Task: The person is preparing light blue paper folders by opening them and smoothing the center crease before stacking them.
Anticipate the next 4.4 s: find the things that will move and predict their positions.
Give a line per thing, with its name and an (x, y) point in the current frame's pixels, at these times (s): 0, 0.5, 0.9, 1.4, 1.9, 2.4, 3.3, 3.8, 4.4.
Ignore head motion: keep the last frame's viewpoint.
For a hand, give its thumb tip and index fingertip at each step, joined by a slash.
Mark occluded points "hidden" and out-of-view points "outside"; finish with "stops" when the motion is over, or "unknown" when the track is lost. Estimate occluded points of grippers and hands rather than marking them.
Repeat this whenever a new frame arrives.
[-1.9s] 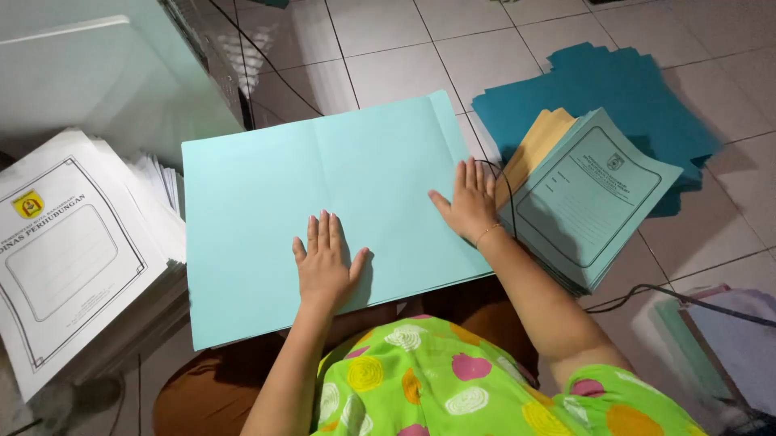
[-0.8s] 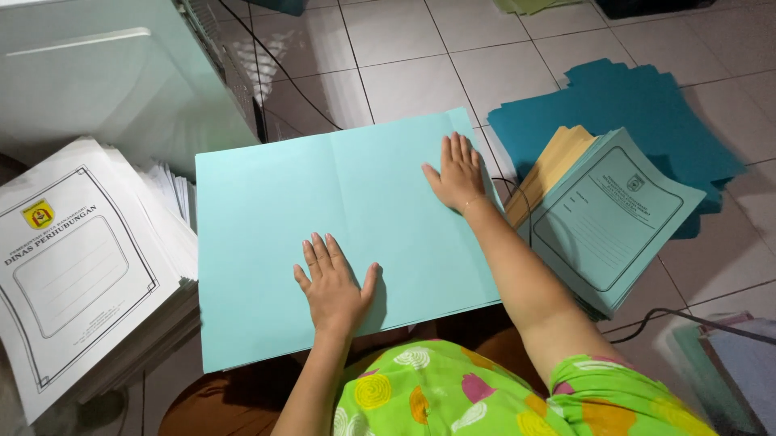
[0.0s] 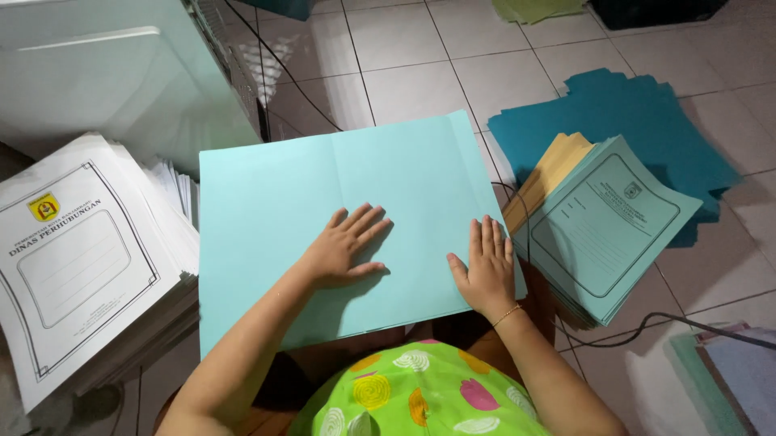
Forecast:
left hand: (387, 267)/(387, 220) (388, 239)/(364, 206) (379, 265)/(382, 226) (390, 247)/(366, 216) (374, 290)/(348, 256) (374, 291)/(348, 255) (372, 287)/(346, 252) (366, 168)/(335, 143) (383, 291)/(387, 251)
right hand: (449, 255)/(475, 223) (449, 254)/(474, 220) (448, 255)/(474, 221) (447, 253)/(474, 220) (417, 163)/(446, 140) (449, 275)/(480, 242) (447, 256)/(477, 223) stops

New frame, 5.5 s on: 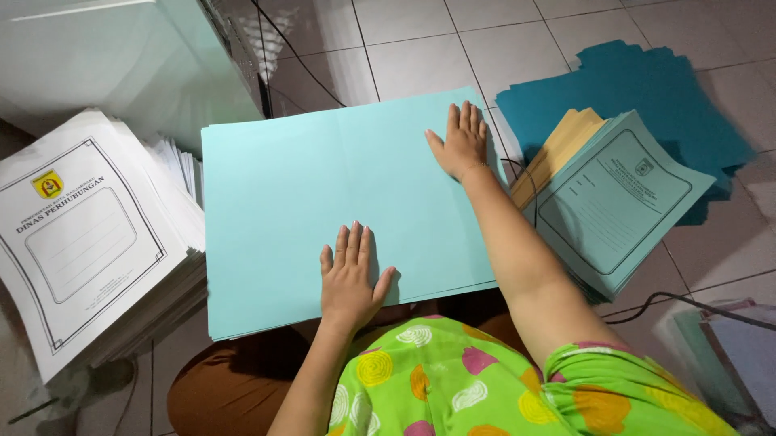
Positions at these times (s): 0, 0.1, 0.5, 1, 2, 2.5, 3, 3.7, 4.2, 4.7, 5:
left hand: (394, 268)/(367, 230) (393, 268)/(367, 231) (393, 268)/(366, 231) (392, 265)/(366, 229) (410, 292)/(413, 245) (388, 181)/(355, 154) (394, 268)/(365, 230) (394, 268)/(363, 229) (393, 268)/(364, 230) (370, 152)/(349, 121) (411, 235)/(390, 195)
right hand: (427, 131)/(454, 108) (433, 165)/(461, 139) (440, 206)/(473, 173) (436, 188)/(468, 157) (460, 231)/(491, 195) (461, 232)/(492, 197) (421, 127)/(451, 104) (431, 194)/(462, 160) (441, 200)/(469, 167) (454, 239)/(480, 199) (453, 238)/(479, 198)

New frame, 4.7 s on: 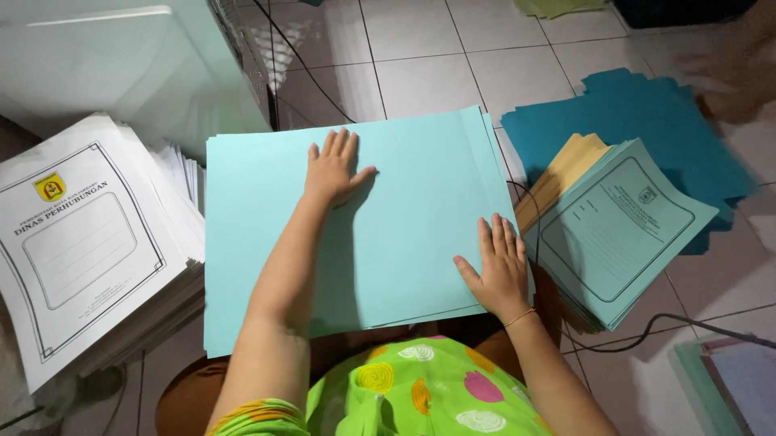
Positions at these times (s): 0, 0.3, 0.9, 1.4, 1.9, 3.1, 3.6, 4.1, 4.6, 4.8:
left hand: (374, 168)/(355, 136) (411, 254)/(392, 212) (373, 161)/(345, 137) (395, 291)/(369, 249) (393, 290)/(366, 249) (392, 210)/(366, 170) (399, 312)/(412, 269) (378, 163)/(351, 138) (376, 278)/(364, 244) (277, 275)/(243, 253)
right hand: (454, 259)/(481, 221) (453, 259)/(481, 219) (455, 259)/(482, 220) (431, 203)/(466, 175) (442, 236)/(472, 204) (463, 277)/(482, 238) (463, 275)/(483, 237) (465, 274)/(484, 238) (383, 280)/(377, 248) (461, 253)/(480, 220)

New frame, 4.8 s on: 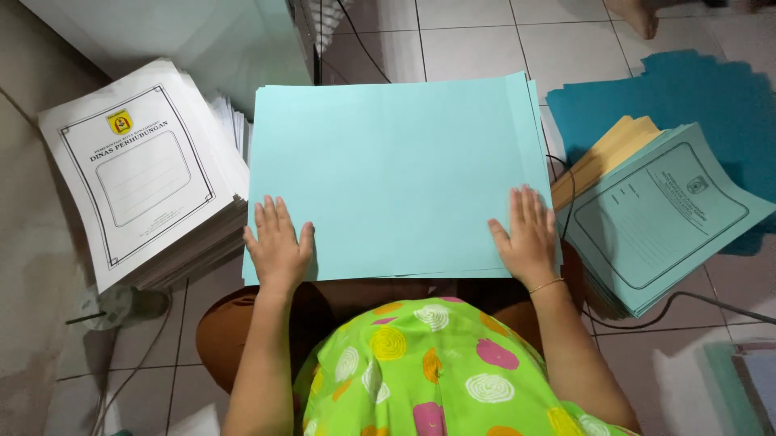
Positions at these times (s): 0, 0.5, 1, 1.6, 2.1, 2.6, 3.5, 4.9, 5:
light blue printed paper folder: (662, 216) (662, 216) (662, 216) (662, 216) (662, 216) (662, 216) (656, 214) (475, 149) (468, 166)
left hand: (310, 224)/(280, 201) (407, 232)/(400, 199) (395, 225)/(369, 197) (371, 230)/(341, 203) (305, 224)/(269, 203) (309, 224)/(275, 198) (544, 238)/(557, 227) (407, 251)/(394, 231) (402, 257)/(386, 234)
right hand: (489, 220)/(511, 190) (424, 239)/(422, 203) (425, 231)/(443, 198) (457, 221)/(483, 194) (509, 214)/(533, 187) (508, 215)/(532, 187) (625, 275)/(650, 288) (551, 232)/(561, 201) (544, 231)/(549, 206)

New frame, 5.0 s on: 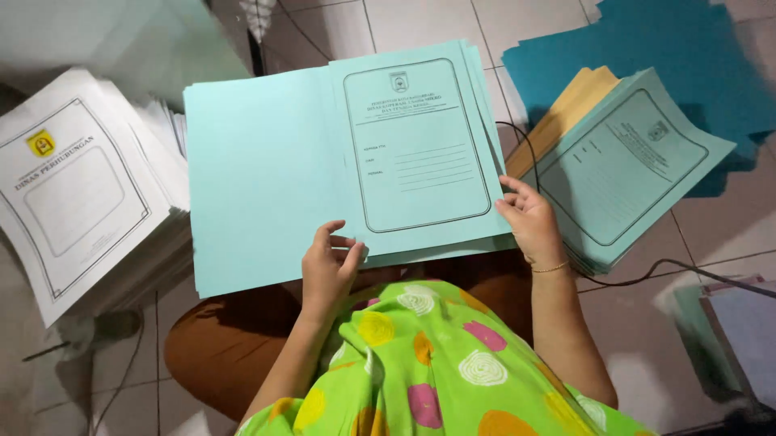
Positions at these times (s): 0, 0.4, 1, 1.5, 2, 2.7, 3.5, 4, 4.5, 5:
light blue printed paper folder: (416, 148) (405, 152) (397, 143) (331, 169) (328, 173) (331, 167) stops
left hand: (362, 247)/(343, 226) (367, 258)/(350, 245) (371, 245)/(360, 249) (304, 254)/(333, 267) (316, 249)/(329, 264) (363, 192)/(325, 165) (361, 194)/(325, 167) (361, 192)/(325, 166) (356, 187)/(325, 163) (335, 191)/(325, 162)
right hand: (501, 202)/(504, 177) (487, 227)/(491, 186) (459, 214)/(495, 184) (473, 202)/(494, 190) (502, 204)/(508, 181) (436, 182)/(473, 154) (449, 208)/(494, 182) (418, 61)/(456, 42) (455, 215)/(497, 191) (427, 215)/(442, 179)

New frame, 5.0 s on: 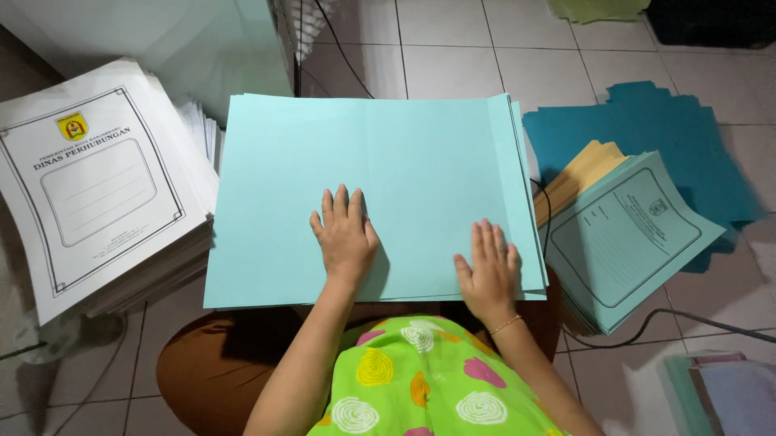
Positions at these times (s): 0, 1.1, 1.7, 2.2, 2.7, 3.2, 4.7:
right hand: (452, 259)/(469, 226) (453, 132)/(486, 115) (480, 248)/(520, 228) (458, 148)/(489, 130) (394, 283)/(405, 245) (458, 267)/(489, 240) (469, 218)/(506, 196)

